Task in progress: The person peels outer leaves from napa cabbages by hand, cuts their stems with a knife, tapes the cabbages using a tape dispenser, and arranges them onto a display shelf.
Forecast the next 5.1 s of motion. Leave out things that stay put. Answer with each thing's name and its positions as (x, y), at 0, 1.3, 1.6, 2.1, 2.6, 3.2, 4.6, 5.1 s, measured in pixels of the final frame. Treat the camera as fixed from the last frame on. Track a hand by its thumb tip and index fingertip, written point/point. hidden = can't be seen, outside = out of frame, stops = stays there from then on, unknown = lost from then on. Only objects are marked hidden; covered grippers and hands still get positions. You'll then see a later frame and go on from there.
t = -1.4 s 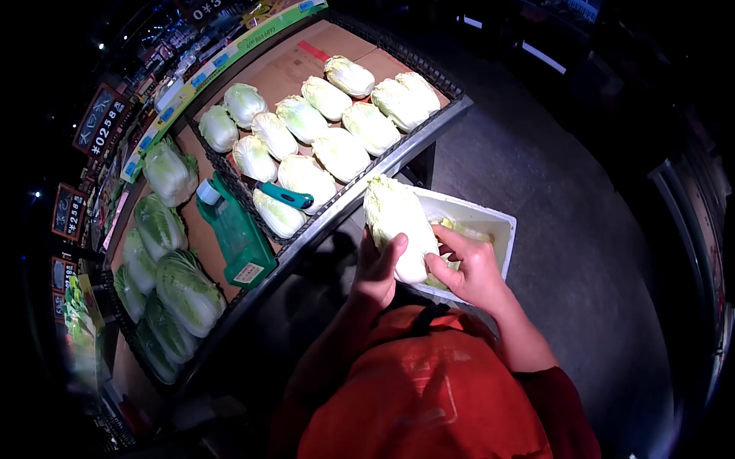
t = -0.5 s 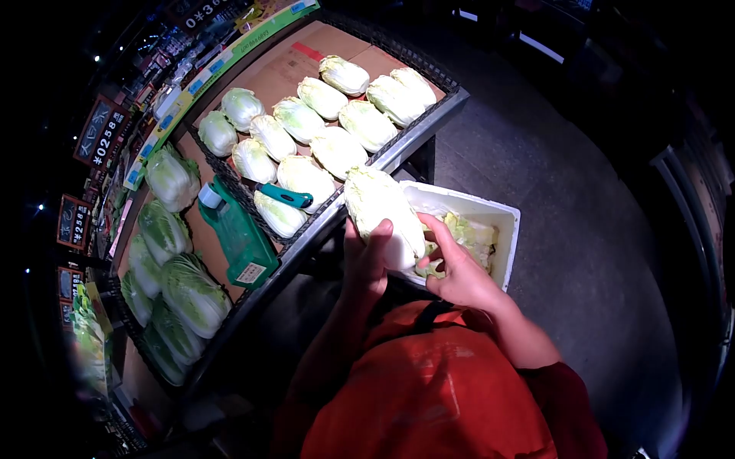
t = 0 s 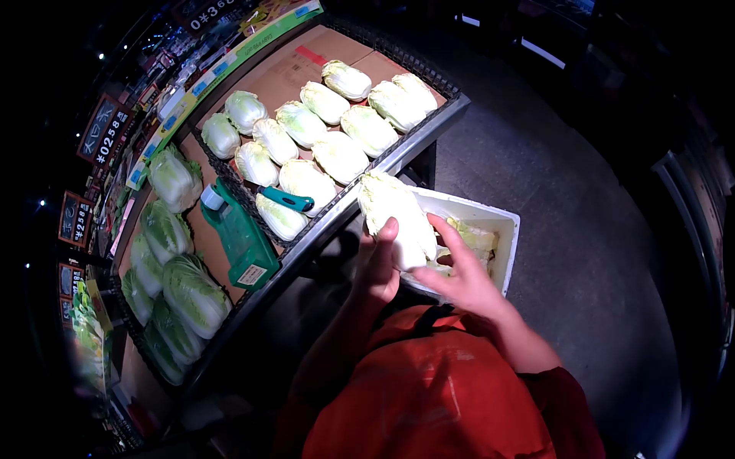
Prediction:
small pale napa cabbage: (397, 219) (439, 205) (437, 209) (407, 218) (341, 254) (275, 327) (385, 277) (396, 281)
teal-handled knife: (279, 196) (279, 196) (279, 196) (279, 196) (279, 196) (265, 195) (414, 280) (424, 282)
left hand: (392, 224)/(398, 202) (389, 222)/(404, 213) (412, 231)/(415, 218) (379, 225)/(405, 221) (367, 306)/(316, 250) (275, 331)/(272, 309) (402, 292)/(373, 259) (411, 294)/(382, 259)
right hand: (419, 269)/(435, 215) (475, 214)/(442, 214) (471, 218)/(430, 220) (438, 216)/(397, 227) (373, 233)/(354, 264) (278, 203)/(279, 183) (416, 290)/(436, 278) (426, 291)/(438, 284)

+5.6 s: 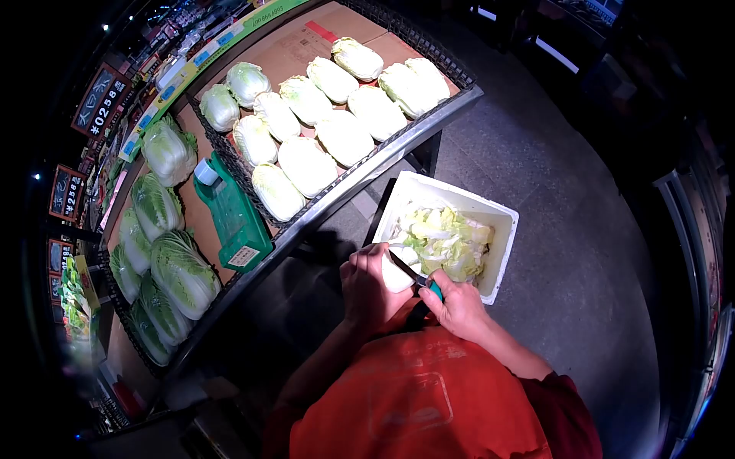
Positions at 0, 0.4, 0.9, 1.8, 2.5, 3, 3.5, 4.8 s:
small pale napa cabbage: (399, 269) (393, 262) (378, 262) (273, 323) (266, 319) (217, 318) (205, 313) (242, 337)
teal-handled knife: (424, 282) (455, 275) (425, 262) (314, 137) (322, 136) stops
left hand: (414, 282)/(387, 245) (402, 270)/(379, 242) (391, 274)/(363, 246) (285, 325)/(257, 309) (272, 341)/(253, 305) (204, 341)/(210, 318) (190, 335)/(201, 312) (247, 364)/(220, 326)
right hand: (423, 291)/(434, 286) (453, 278)/(460, 281) (423, 269)/(436, 269) (314, 146)/(312, 130) (284, 330)/(253, 298) (230, 220)/(208, 215) (220, 242)/(207, 239) (295, 436)/(279, 432)

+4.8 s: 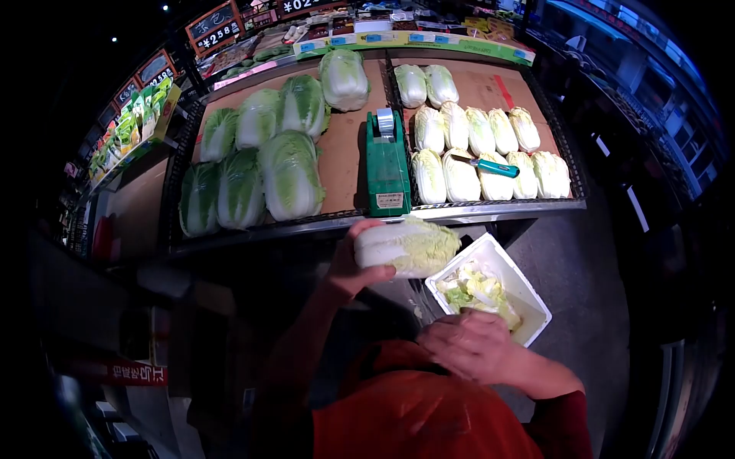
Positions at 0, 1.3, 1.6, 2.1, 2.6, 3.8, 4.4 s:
small pale napa cabbage: (407, 248) (405, 314) (401, 313) (395, 335) (391, 335) (444, 296) (439, 286)
left hand: (392, 273)/(382, 227) (386, 308)/(390, 301) (371, 296)/(383, 306) (365, 327)/(378, 336) (371, 324)/(384, 336) (416, 280)/(432, 288) (421, 300)/(422, 273)
right hand: (432, 353)/(428, 340) (404, 302)/(391, 306) (397, 281)/(387, 279) (390, 204)/(386, 212) (389, 211)/(385, 218) (445, 306)/(442, 286) (446, 249)/(440, 252)

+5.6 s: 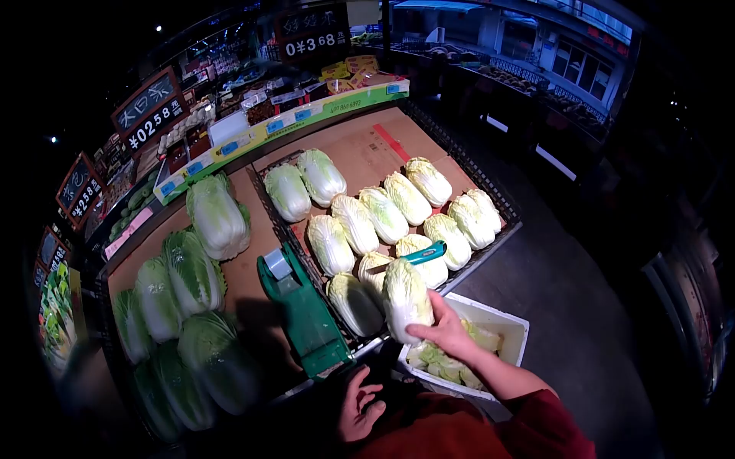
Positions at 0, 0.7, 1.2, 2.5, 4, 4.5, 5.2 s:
small pale napa cabbage: (407, 299) (447, 180) stops
teal-handled knife: (411, 258) (411, 258) (411, 258) (411, 258) (452, 395) (527, 387) (535, 372)
light green napa cabbage: (322, 177) (322, 177) (322, 177) (330, 151) (379, 364) (472, 365) (486, 364)
left hand: (385, 405)/(364, 371) (366, 355)/(356, 343) (367, 343)/(358, 331) (351, 369)/(339, 357) (378, 403)/(388, 372) (471, 402)/(478, 371) (492, 398)/(490, 376)
right hand: (407, 329)/(414, 290) (448, 187)/(449, 178) (451, 179)/(456, 167) (349, 149)/(338, 158) (457, 414)/(455, 389) (531, 403)/(529, 382) (537, 387)/(539, 366)

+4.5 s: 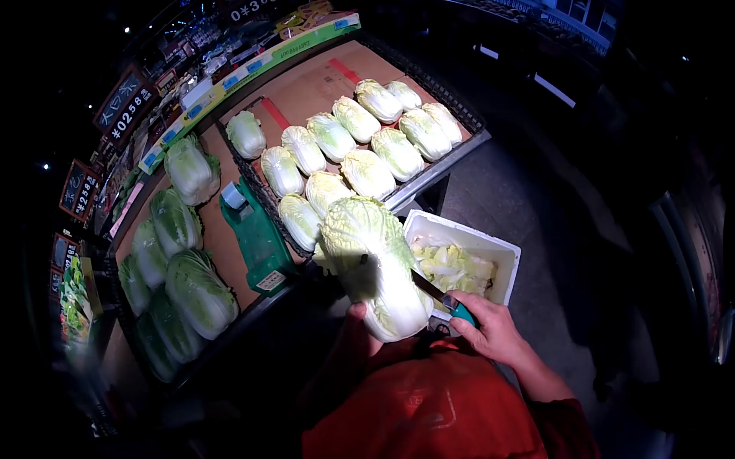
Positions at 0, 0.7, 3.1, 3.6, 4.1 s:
teal-handled knife: (449, 302) (458, 285) (321, 185) stops
light green napa cabbage: (374, 266) (403, 271) hidden (428, 261) (409, 269)
left hand: (360, 306)/(392, 278) (399, 309)/(417, 288) unknown
right hand: (452, 324)/(450, 296) (462, 304)/(465, 277) (471, 245)/(464, 243) (438, 199)/(432, 208) (545, 144)/(541, 153)

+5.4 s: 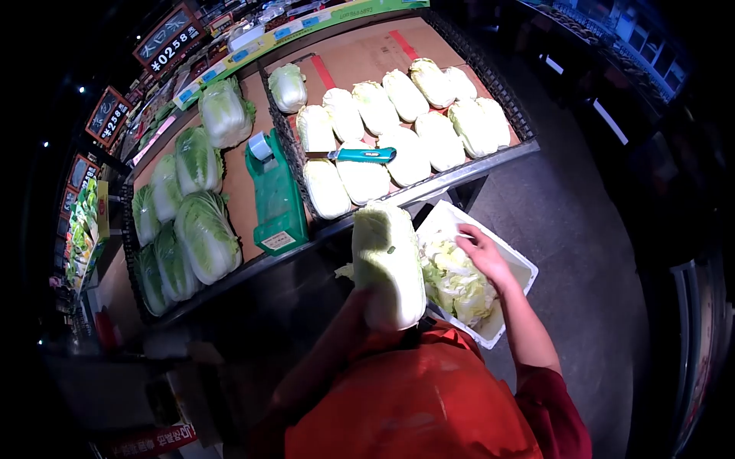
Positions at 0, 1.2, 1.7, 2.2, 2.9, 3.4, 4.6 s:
light green napa cabbage: (388, 266) (386, 273) (394, 275) (387, 261) (373, 240) (363, 237) (478, 237)
outer cabbage leaf: hidden (404, 251) (416, 255) (422, 256) (453, 316) (561, 306) hidden
left hand: (373, 290)/(387, 280) (372, 312)/(388, 271) (380, 313)/(393, 274) (375, 289)/(390, 259) (348, 246)/(382, 238) (330, 245)/(374, 234) (394, 247)/(414, 247)
right hand: (457, 239)/(458, 228) (410, 258)/(410, 222) (430, 263)/(445, 245) (428, 277)/(419, 257) (495, 342)/(496, 333) (585, 312)/(584, 304) (504, 255)/(470, 237)

